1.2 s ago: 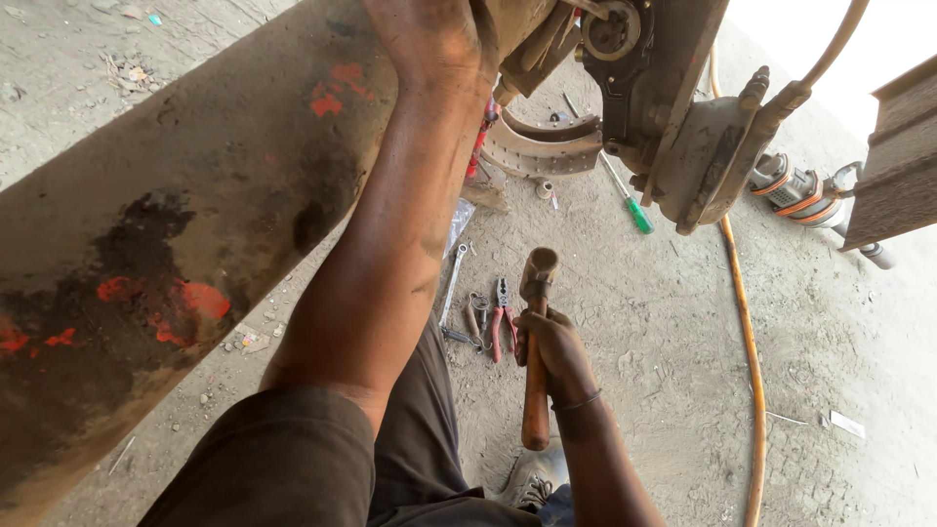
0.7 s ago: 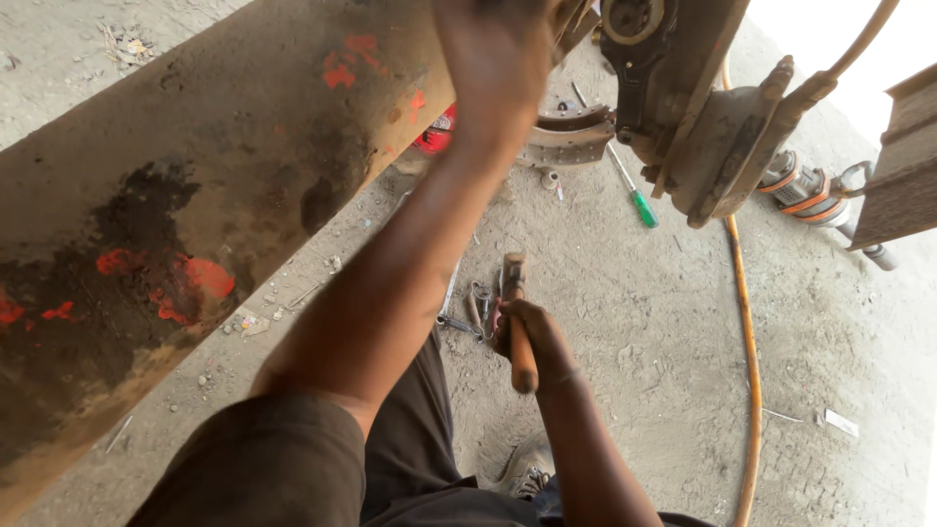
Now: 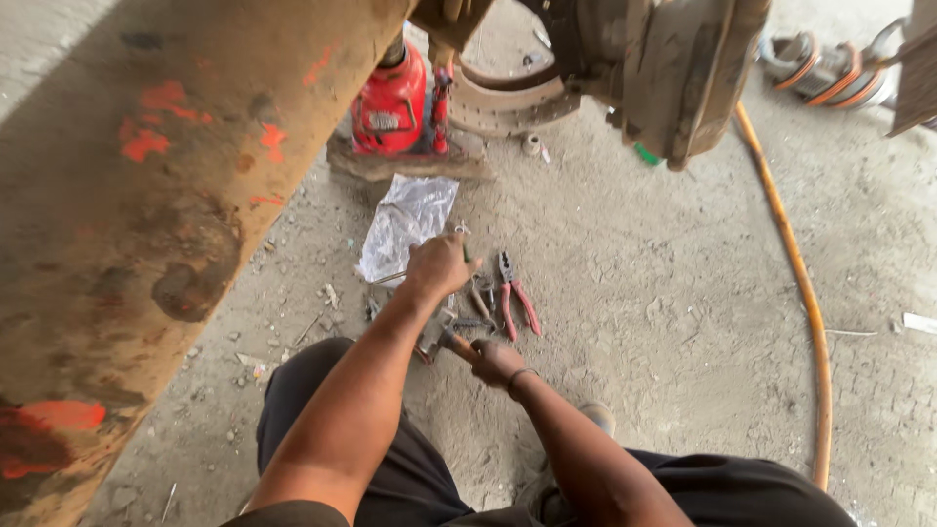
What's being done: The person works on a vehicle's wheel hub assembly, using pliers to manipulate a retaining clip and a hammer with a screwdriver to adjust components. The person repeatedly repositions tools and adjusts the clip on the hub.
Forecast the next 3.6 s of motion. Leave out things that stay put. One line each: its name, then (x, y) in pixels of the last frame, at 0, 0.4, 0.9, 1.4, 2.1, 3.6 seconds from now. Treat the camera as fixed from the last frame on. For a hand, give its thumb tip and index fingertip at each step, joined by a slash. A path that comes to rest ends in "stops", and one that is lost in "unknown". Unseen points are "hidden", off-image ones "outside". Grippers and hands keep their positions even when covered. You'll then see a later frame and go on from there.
wooden-handled hammer: (466, 351) (468, 351) (469, 356) (471, 347) (468, 358) (468, 384)
green-handled screwdriver: (410, 272) (373, 302) (379, 291) (379, 291) (379, 291) (433, 242)
left hand: (478, 260)/(460, 248) (433, 297)/(426, 286) (474, 232)/(459, 228) (449, 229)/(438, 229) (423, 233)/(411, 238) (444, 236)/(443, 234)
right hand: (474, 367)/(471, 352) (477, 354)/(486, 351) (483, 363)/(484, 362) (468, 358)/(475, 349) (468, 372)/(479, 363) (472, 397)/(469, 391)

